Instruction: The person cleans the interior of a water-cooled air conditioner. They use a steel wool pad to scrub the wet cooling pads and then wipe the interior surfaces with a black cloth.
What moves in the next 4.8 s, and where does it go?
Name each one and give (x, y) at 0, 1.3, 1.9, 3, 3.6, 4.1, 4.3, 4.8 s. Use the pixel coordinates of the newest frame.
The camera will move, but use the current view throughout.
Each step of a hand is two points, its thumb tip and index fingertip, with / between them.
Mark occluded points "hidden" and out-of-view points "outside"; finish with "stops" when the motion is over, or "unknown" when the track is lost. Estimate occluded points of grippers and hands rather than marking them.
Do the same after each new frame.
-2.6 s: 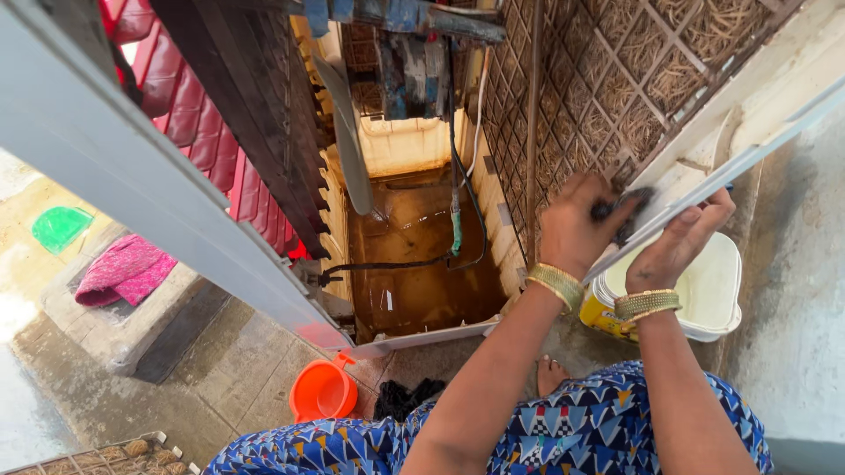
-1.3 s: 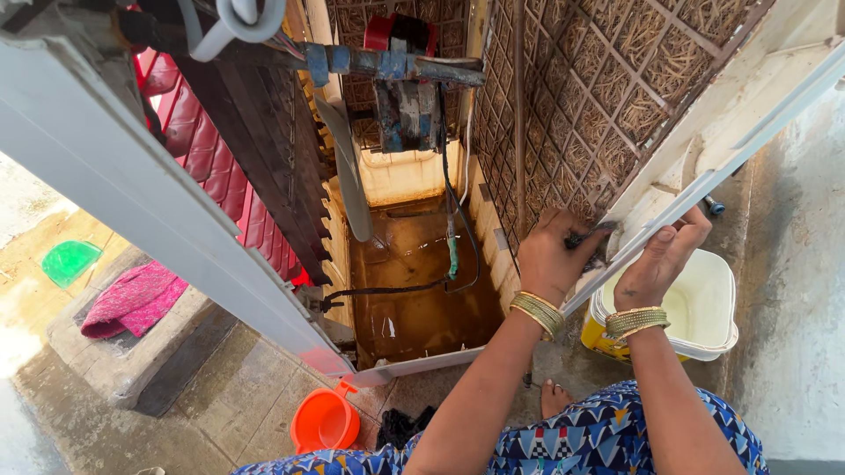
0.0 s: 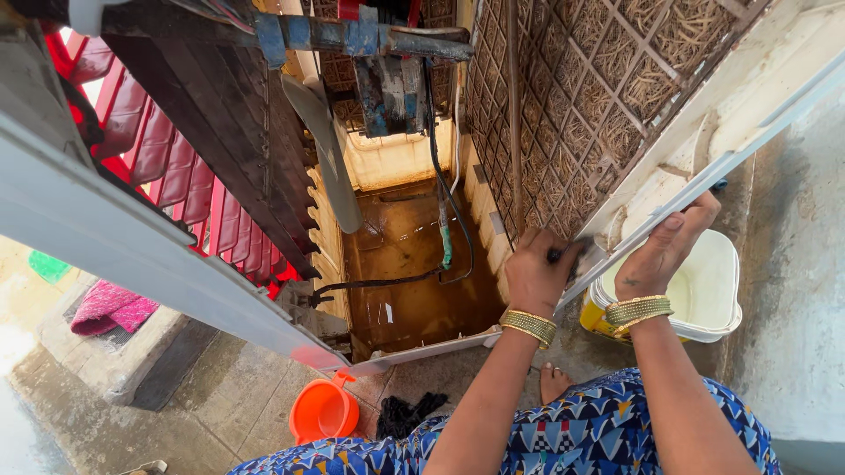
steel wool pad: (560, 255) (548, 280) (547, 278) (551, 274) (552, 272) (531, 283) (552, 287) (481, 329)
left hand: (579, 240)/(559, 245) (559, 268)/(543, 270) (557, 273)/(543, 271) (557, 267)/(543, 270) (559, 278)/(545, 276) (542, 278)/(534, 272) (556, 286)/(555, 280) (474, 317)/(467, 312)
right hand: (680, 219)/(684, 180) (681, 218)/(672, 192) (679, 219)/(678, 182) (683, 222)/(676, 187) (682, 222)/(679, 188) (683, 224)/(684, 184) (686, 222)/(683, 184) (697, 221)/(687, 190)

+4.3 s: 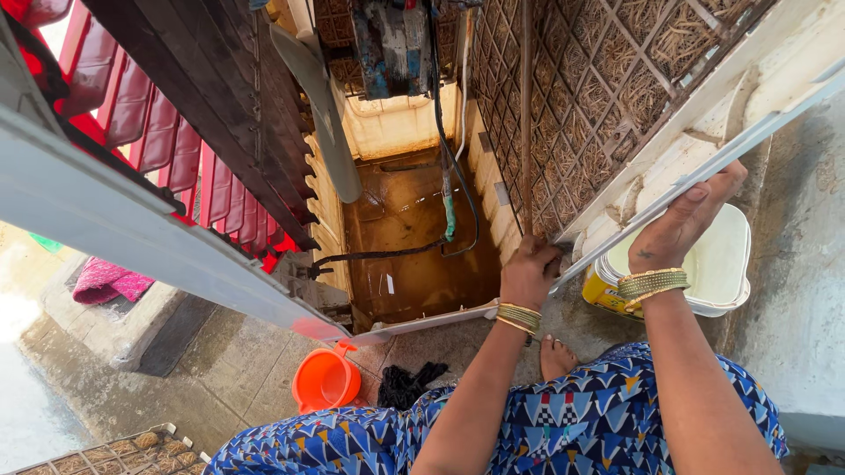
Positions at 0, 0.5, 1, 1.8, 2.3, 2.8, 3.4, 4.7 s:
steel wool pad: (554, 260) (480, 301) (436, 313) (414, 348) hidden hidden (279, 344) (311, 362)
black cloth: (407, 384) (407, 384) (407, 384) (407, 384) hidden hidden (401, 367) (548, 256)
left hand: (559, 259)/(558, 252) (474, 288)/(467, 283) (427, 300)/(423, 292) (299, 384)/(307, 363) (289, 458)/(291, 453) outside/(161, 471) (307, 357)/(289, 328) (328, 322)/(332, 313)
right hand: (702, 190)/(701, 151) (714, 189)/(704, 158) (777, 183)/(753, 176) (429, 357)/(413, 315) unknown

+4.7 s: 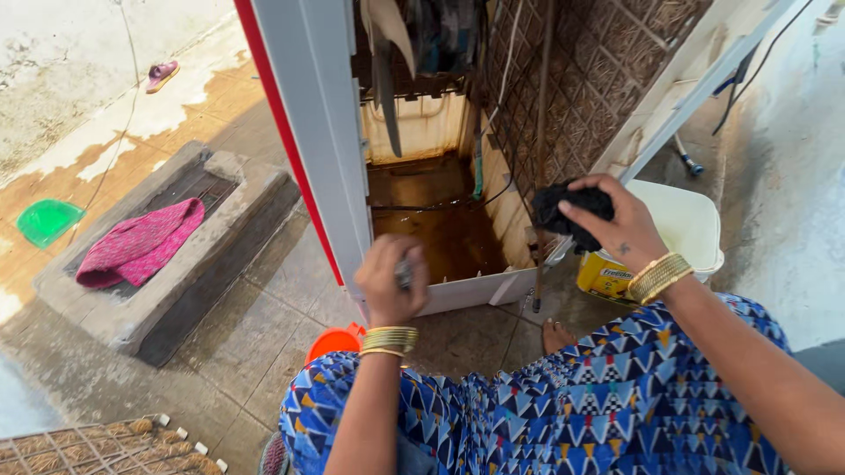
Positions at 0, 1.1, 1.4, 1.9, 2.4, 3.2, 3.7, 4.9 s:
steel wool pad: (404, 273) (466, 277) (476, 278) (476, 278) (476, 278) (476, 278) hidden hidden
black cloth: (570, 211) (637, 184) (600, 184) outside (738, 40) outside outside outside
left hand: (412, 248)/(411, 245) (498, 233)/(481, 235) (573, 200)/(564, 177) outside (697, 86)/(677, 73) outside outside outside
right hand: (561, 210)/(567, 190) (630, 181)/(632, 178) (649, 179)/(632, 170) (708, 150)/(705, 147) (697, 150)/(695, 146) (691, 152)/(665, 153) (695, 153)/(669, 155) (686, 157)/(663, 158)

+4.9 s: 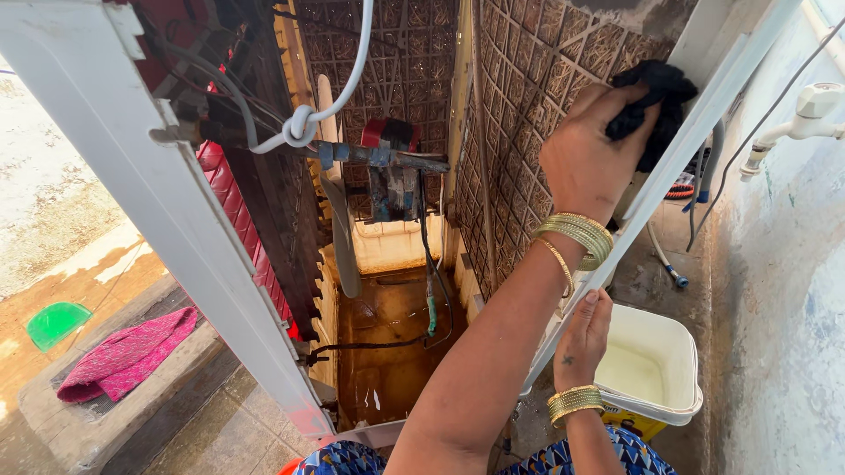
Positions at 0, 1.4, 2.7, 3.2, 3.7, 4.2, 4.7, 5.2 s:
black cloth: (652, 108) (694, 39) (637, 109) (678, 31) (641, 113) (617, 150) (535, 276) (563, 356)
left hand: (653, 106)/(641, 93) (707, 13)/(667, 9) (673, 98)/(584, 83) (730, 16)/outside (665, 114)/(589, 92) (634, 170)/(576, 133) (541, 277)/(515, 252) (507, 345)/(523, 318)
right hand: (594, 296)/(581, 289) (595, 296)/(584, 287) (592, 298)/(582, 288) (597, 298)/(587, 289) (595, 299)/(586, 289) (594, 301)/(588, 291) (542, 327)/(584, 306) (576, 345)/(613, 334)

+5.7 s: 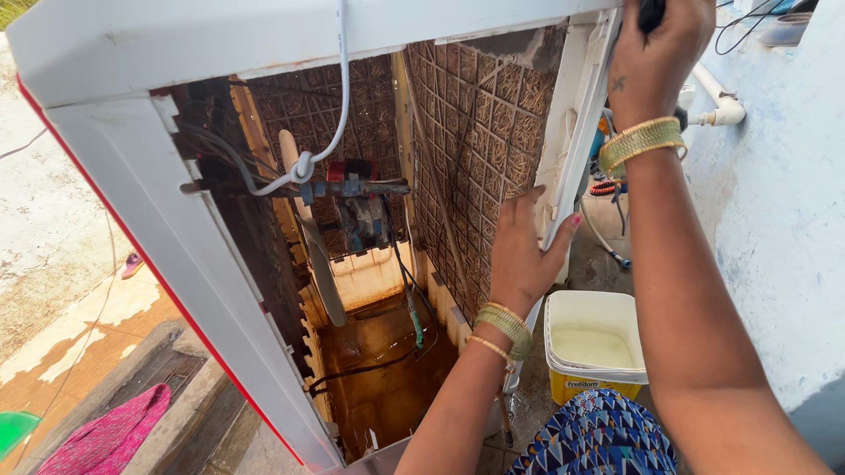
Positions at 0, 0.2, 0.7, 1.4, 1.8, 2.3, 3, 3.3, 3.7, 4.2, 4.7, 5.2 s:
black cloth: (652, 18) (613, 110) (605, 162) (576, 232) (561, 218) (552, 246) (550, 252) (537, 283) (536, 295) (542, 268) (544, 295) (549, 280)
left hand: (571, 221)/(542, 193) (575, 200)/(565, 201) (562, 215)/(556, 208) (549, 236)/(543, 225) (538, 244)/(544, 233) (537, 253)/(542, 242) (530, 262)/(533, 249) (524, 293)/(526, 283) (521, 306)/(522, 298) (521, 307)/(522, 299) (517, 320)/(521, 311) (516, 323)/(520, 314)
right hand: outside (616, 126)/(609, 84) (605, 107)/(596, 77) (578, 183)/(570, 157) (567, 190)/(581, 191) (562, 202)/(577, 206) (563, 223)/(573, 222) (545, 252)/(556, 248) (539, 264)/(552, 259) (552, 242)/(565, 241) (554, 275)/(565, 271) (557, 268)/(564, 254)

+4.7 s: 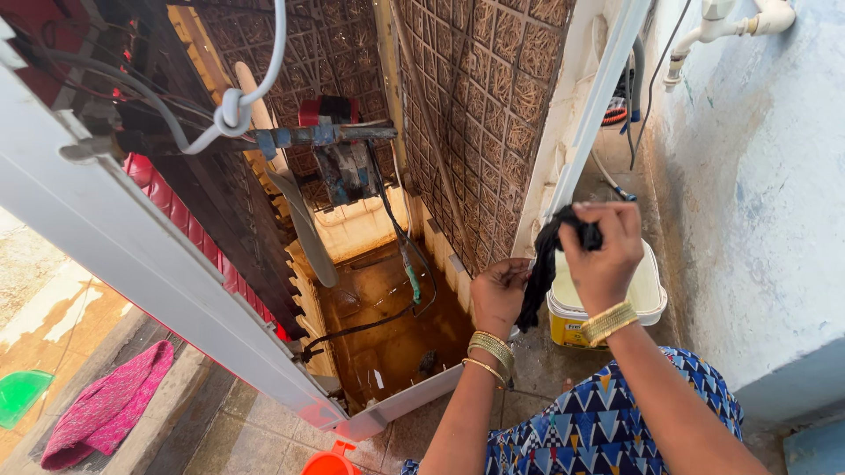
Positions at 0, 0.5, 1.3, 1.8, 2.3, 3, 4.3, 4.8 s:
black cloth: (554, 248) (561, 232) (537, 315) (540, 316) (552, 282) (550, 279) (557, 284) (552, 290)
left hand: (523, 273)/(527, 262) (521, 275)/(526, 265) (519, 320)/(514, 318) (526, 268)/(519, 264) (546, 250)/(534, 243) (536, 251)/(527, 238) (544, 234)/(534, 228) (541, 244)/(529, 239)
right hand: (567, 225)/(580, 220) (570, 217)/(580, 201) (537, 304)/(545, 284) (562, 286)/(561, 271) (566, 273)/(566, 258) (567, 267)/(544, 260) (582, 269)/(560, 263) (579, 270)/(572, 293)

